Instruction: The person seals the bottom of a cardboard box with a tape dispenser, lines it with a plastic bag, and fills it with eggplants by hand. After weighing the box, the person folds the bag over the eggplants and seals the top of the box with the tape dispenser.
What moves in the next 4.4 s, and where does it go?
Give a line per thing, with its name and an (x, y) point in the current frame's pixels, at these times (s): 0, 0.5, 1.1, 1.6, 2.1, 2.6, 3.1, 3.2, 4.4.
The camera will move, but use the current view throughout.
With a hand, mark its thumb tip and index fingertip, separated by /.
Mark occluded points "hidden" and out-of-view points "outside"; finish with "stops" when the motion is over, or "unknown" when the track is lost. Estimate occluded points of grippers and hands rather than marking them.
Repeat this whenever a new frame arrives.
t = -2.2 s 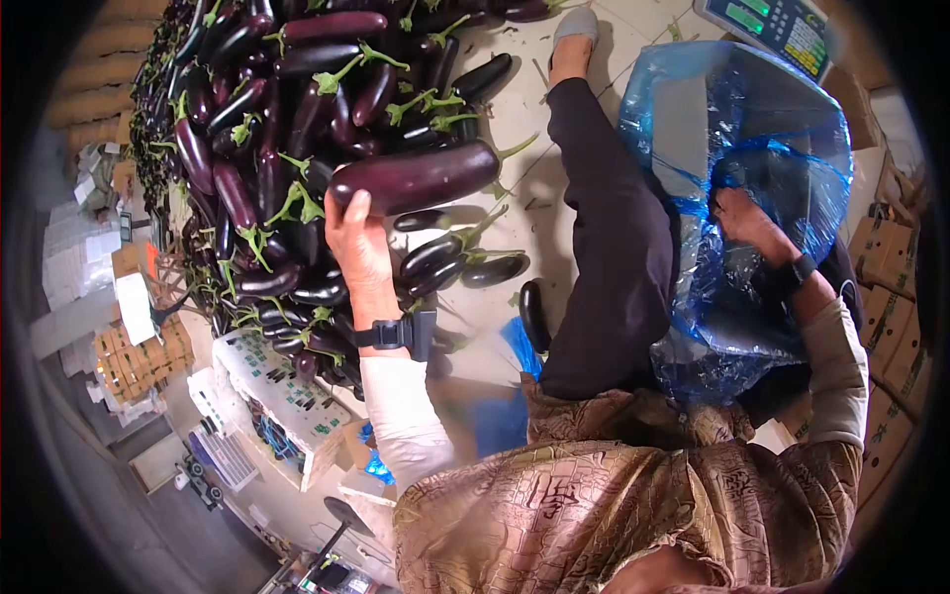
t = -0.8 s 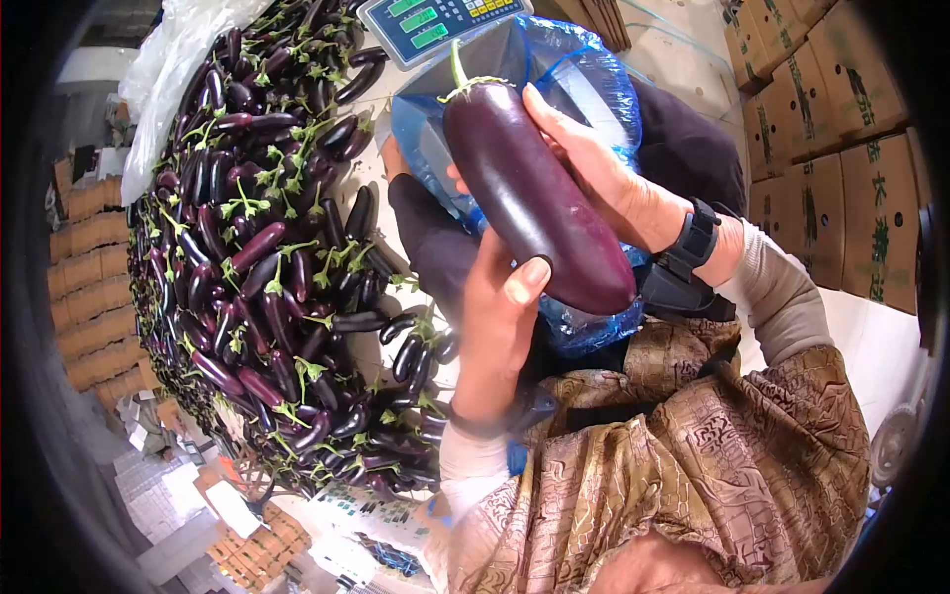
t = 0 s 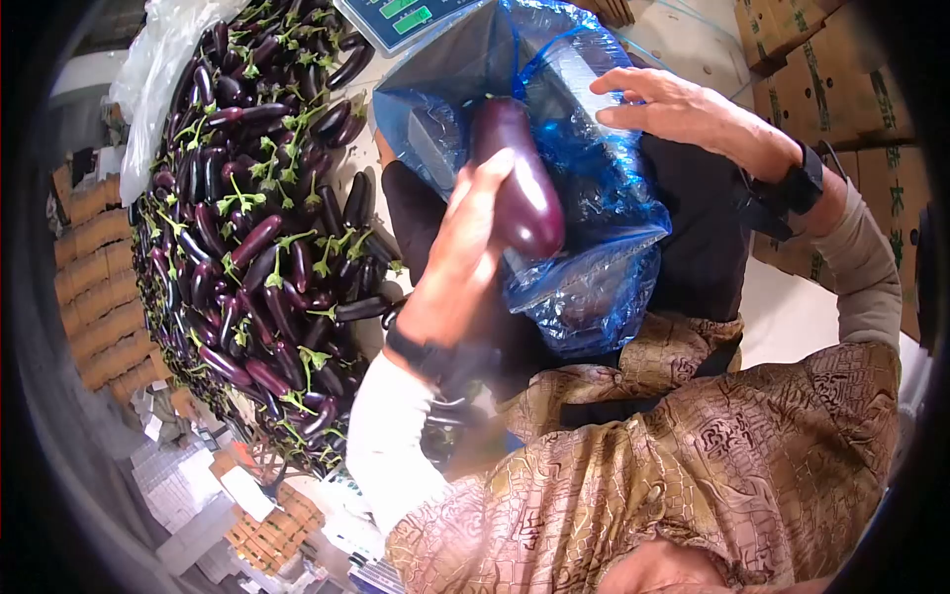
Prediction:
plump purple eggplant: (515, 175) (549, 149) stops
glossy near-black eggplant: hidden hidden hidden hidden (386, 409) (369, 395) (352, 366) (344, 349) (454, 253)
left hand: (502, 155)/(510, 156) (591, 190)/(562, 146) (435, 278)/(442, 234) (435, 389)/(437, 385) (386, 398)/(385, 405) (359, 401)/(365, 391) (369, 397)/(379, 356) (363, 389)/(383, 337) (404, 270)/(418, 221)
right hand: (601, 118)/(596, 91) (598, 149)/(588, 107) (552, 172)/(530, 147) (516, 214)/(506, 208) (515, 221)/(522, 212) (510, 218)/(503, 207) (471, 322)/(455, 301) (455, 328)/(445, 299) (495, 275)/(477, 230)

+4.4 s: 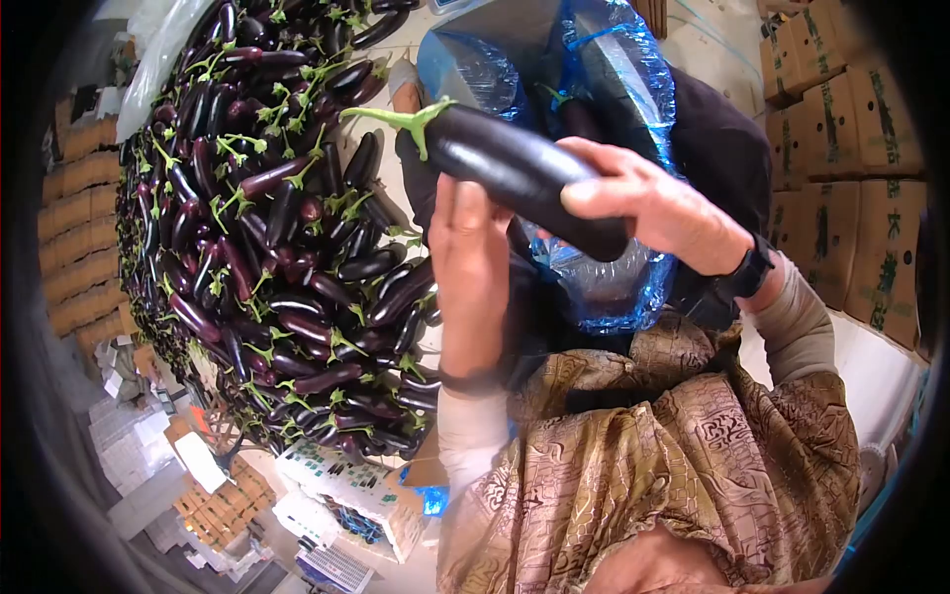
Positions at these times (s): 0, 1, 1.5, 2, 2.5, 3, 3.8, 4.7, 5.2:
glossy near-black eggplant: (520, 175) (531, 145) (541, 162) stops
long purple eggplant: (401, 294) (401, 294) (401, 294) (398, 292) (377, 273) (321, 277) (525, 162) (572, 110) (589, 117)
left hand: (462, 185)/(473, 148) (435, 282)/(446, 271) (447, 287)/(455, 278) (424, 301)/(410, 293) (390, 284)/(369, 273) (289, 325)/(290, 289) (480, 217)/(476, 171) (578, 258)/(587, 238) (614, 210)/(608, 207)
right hand: (575, 191)/(535, 165) (546, 190)/(554, 133) (559, 200)/(553, 134) (554, 191)/(559, 150) (564, 167)/(547, 145) (510, 293)/(494, 268) (559, 127)/(508, 165) (534, 74)/(540, 88) (561, 114)/(566, 62)

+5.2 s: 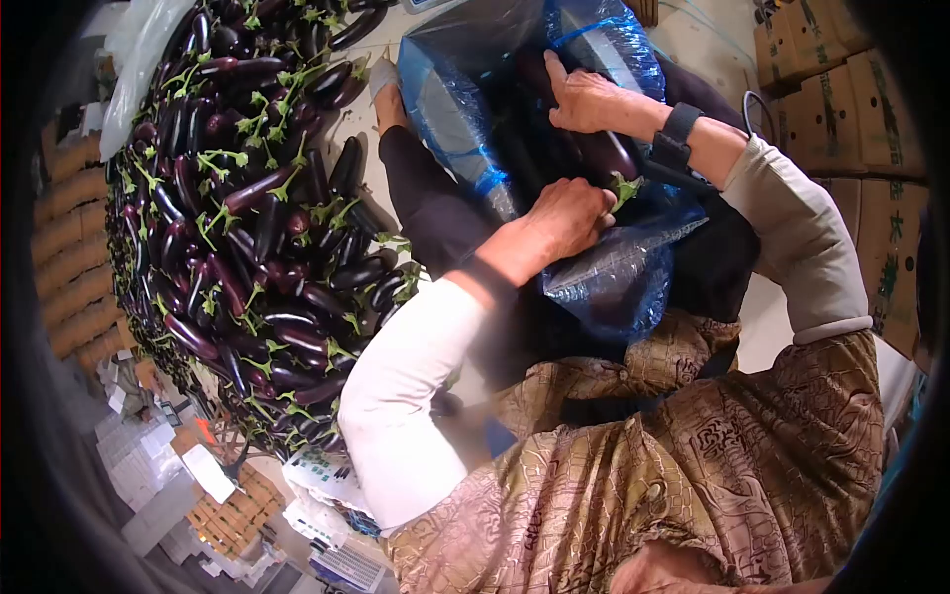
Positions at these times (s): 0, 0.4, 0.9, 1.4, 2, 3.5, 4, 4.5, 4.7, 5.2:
long purple eggplant: (579, 119) (587, 134) (595, 141) (591, 118) stops
stout dark eggplant: hidden hidden hidden hidden hidden hidden (428, 385) (417, 365) stops
slim black eggplant: hidden hidden hidden (402, 335) (402, 335) (402, 335) (402, 335) (431, 326) stops
left hand: (608, 218)/(601, 215) (601, 215)/(602, 213) (434, 284)/(438, 259) (432, 356)/(433, 351) (398, 359)/(395, 355) (420, 283)/(413, 277) (419, 391)/(422, 391) (468, 372)/(480, 377) (437, 372)/(441, 378) (358, 340)/(345, 336)
right hand: (549, 115)/(552, 58) (583, 130)/(550, 94) (590, 147)/(565, 116) (600, 160)/(564, 116) (608, 150)/(563, 113) (615, 142)/(568, 113) (612, 141)/(566, 112) (615, 139)/(569, 110) (614, 140)/(569, 111) (610, 148)/(566, 113)

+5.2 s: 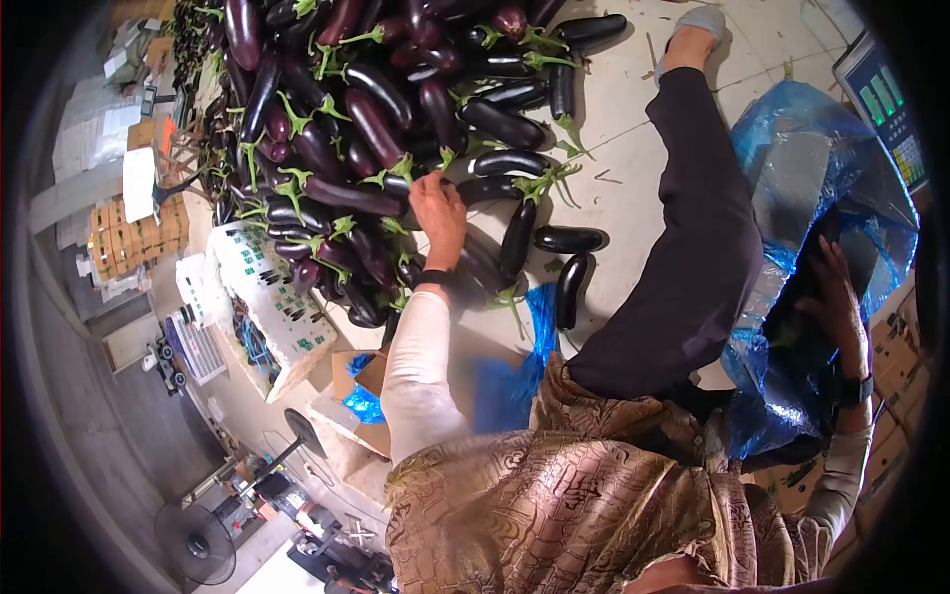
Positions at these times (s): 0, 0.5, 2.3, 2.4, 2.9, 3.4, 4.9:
curved dark purple eggplant: (378, 92) (378, 92) (402, 82) (428, 84) (670, 196) (746, 246) (799, 252)
left hand: (448, 188)/(439, 172) (459, 136)/(433, 112) (427, 91)/(428, 89) (434, 109)/(449, 98) (622, 211)/(707, 161) (725, 241)/(775, 203) (811, 279)/(790, 215)
right hand: (810, 309)/(817, 257) (807, 311)/(817, 256) (808, 310)/(821, 253) (806, 311)/(820, 257) (799, 314)/(817, 267) (798, 307)/(815, 265) (799, 292)/(806, 269)

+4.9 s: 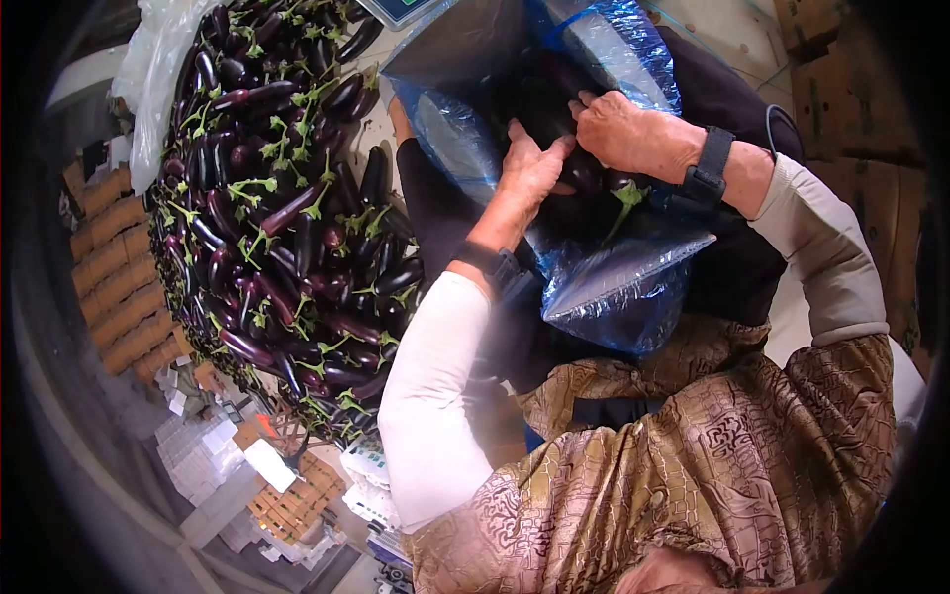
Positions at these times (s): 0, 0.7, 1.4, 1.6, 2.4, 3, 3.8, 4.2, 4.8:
reddish-purple eggplant: hidden hidden (335, 352) (335, 352) (337, 322) (346, 282) (496, 116) (538, 113) (529, 125)
left hand: (577, 137)/(527, 122) (591, 180)/(542, 123) (401, 291)/(384, 263) (378, 326)/(361, 328) (365, 341)/(372, 323) (372, 366)/(411, 282) (521, 299)/(516, 244) (561, 259)/(560, 238) (591, 231)/(563, 215)
right hand: (604, 146)/(588, 124) (614, 155)/(596, 128) (612, 173)/(574, 132) (611, 192)/(569, 145) (602, 207)/(565, 159) (594, 272)/(553, 220) (473, 48)/(453, 65) (494, 99)/(497, 83) (501, 114)/(524, 94)

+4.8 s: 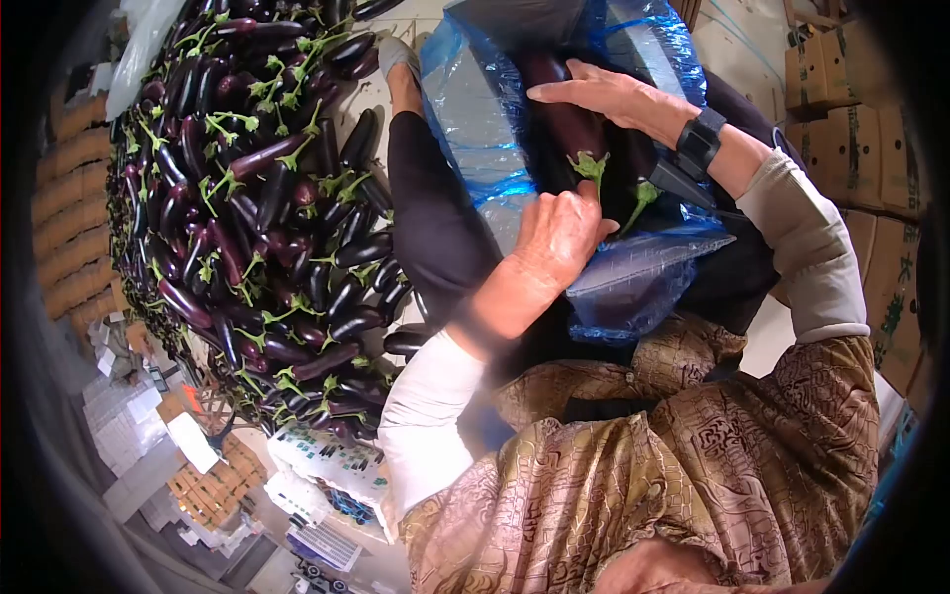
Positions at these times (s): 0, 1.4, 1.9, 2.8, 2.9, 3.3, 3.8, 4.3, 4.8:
reddish-purple eggplant: (564, 110) (543, 110) (551, 137) (568, 125) (568, 125) (568, 125) (557, 126) (543, 128) (535, 139)
thick dark purple eggplant: hidden hidden hidden hidden hidden (341, 300) (342, 291) (259, 296) (496, 124)
left hand: (609, 220)/(586, 199) (566, 77)/(512, 55) (579, 153)/(569, 144) (377, 235)/(362, 212) (353, 280)/(341, 252) (365, 316)/(362, 300) (371, 304)/(351, 283) (243, 337)/(234, 318) (513, 168)/(456, 108)
right hand: (540, 92)/(558, 83) (618, 235)/(615, 226) (615, 224)/(609, 221) (629, 226)/(591, 201) (634, 221)/(601, 195) (604, 173)/(609, 156) (586, 167)/(554, 162) (564, 176)/(572, 128) (573, 189)/(563, 133)

